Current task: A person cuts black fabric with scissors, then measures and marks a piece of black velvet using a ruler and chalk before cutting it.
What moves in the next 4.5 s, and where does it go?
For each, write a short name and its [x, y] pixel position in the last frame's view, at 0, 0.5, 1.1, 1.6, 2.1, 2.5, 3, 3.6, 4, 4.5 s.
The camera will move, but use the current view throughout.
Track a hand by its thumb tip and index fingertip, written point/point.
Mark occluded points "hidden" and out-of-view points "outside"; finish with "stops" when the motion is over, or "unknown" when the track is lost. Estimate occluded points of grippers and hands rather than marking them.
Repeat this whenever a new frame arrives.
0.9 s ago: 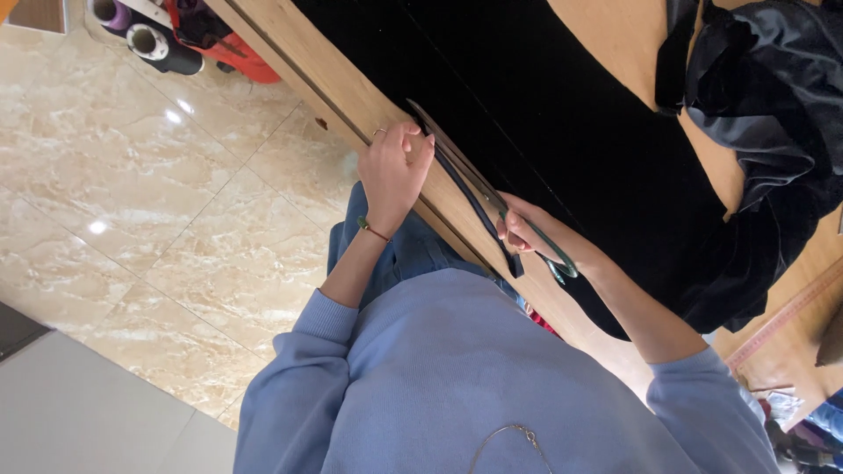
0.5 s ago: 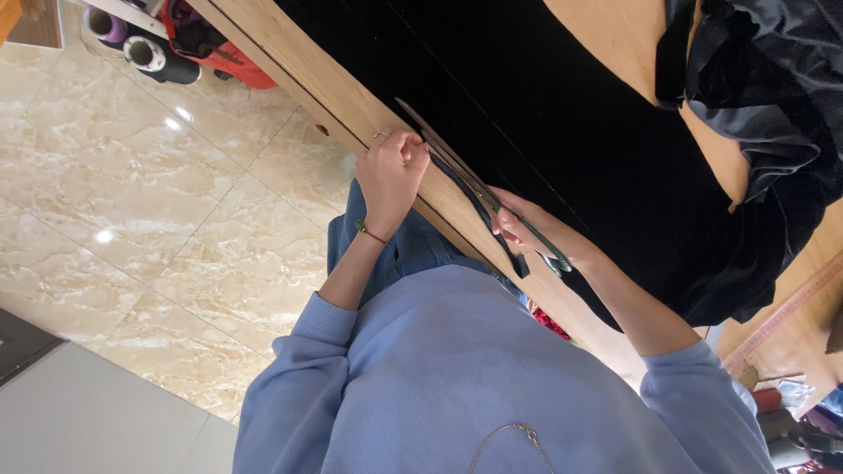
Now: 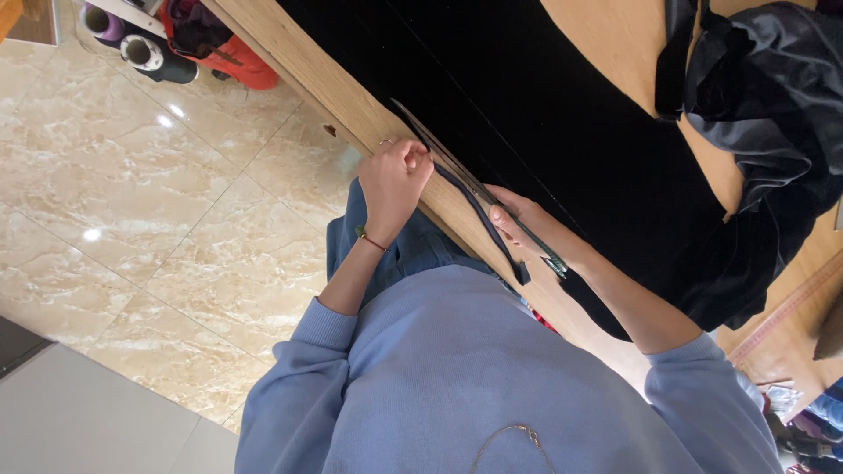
large green-handled tailor scissors: [485, 195] [457, 159] [431, 124] [399, 91] [373, 67] [362, 58] [335, 29] [325, 16] [324, 17] [503, 108]
narrow black fabric strip: [461, 187] [444, 174] [441, 174] [437, 173] [434, 166] [432, 164] [430, 159] [430, 158] [431, 156] [337, 57]
left hand: [432, 159]/[426, 158] [432, 162]/[426, 162] [432, 166]/[427, 166] [432, 167]/[426, 168] [432, 168]/[426, 170] [435, 169]/[427, 170] [422, 165]/[425, 169] [423, 164]/[427, 169] [424, 166]/[428, 166] outside
right hand: [485, 207]/[475, 189] [462, 170]/[454, 160] [437, 134]/[429, 132] [398, 91]/[394, 106] [371, 63]/[374, 92] [360, 59]/[368, 74] [330, 25]/[337, 48] [319, 10]/[322, 50] [321, 11]/[334, 60] [526, 123]/[480, 122]

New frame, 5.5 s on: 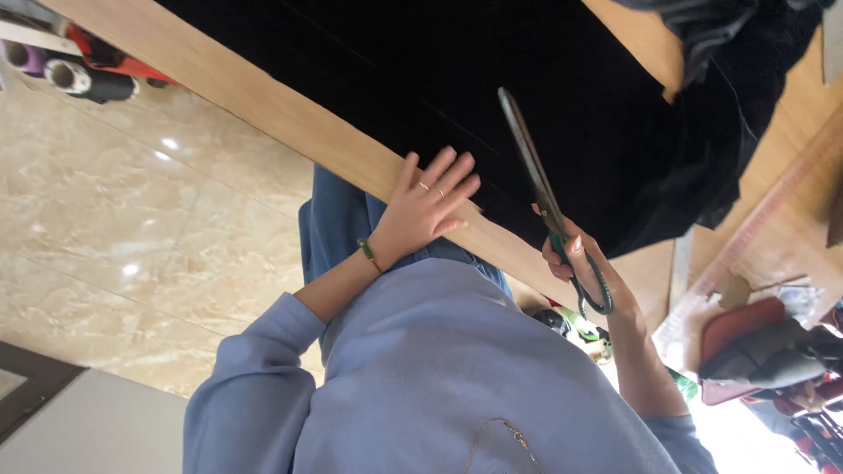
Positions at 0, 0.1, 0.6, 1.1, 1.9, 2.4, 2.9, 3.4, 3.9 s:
large green-handled tailor scissors: [551, 211] [566, 229] [579, 272] [583, 246] [562, 230] [569, 229] [532, 207] [526, 203] [501, 181]
left hand: [470, 222]/[482, 179] [483, 237]/[498, 207] [484, 206]/[483, 187] [485, 200]/[484, 196] stops
right hand: [576, 235]/[530, 223] [592, 252]/[545, 240] [605, 284]/[560, 267] [603, 263]/[563, 245] [577, 249]/[547, 216] [590, 252]/[560, 230] [543, 227]/[520, 207] [535, 221]/[518, 208] [506, 195]/[492, 183]

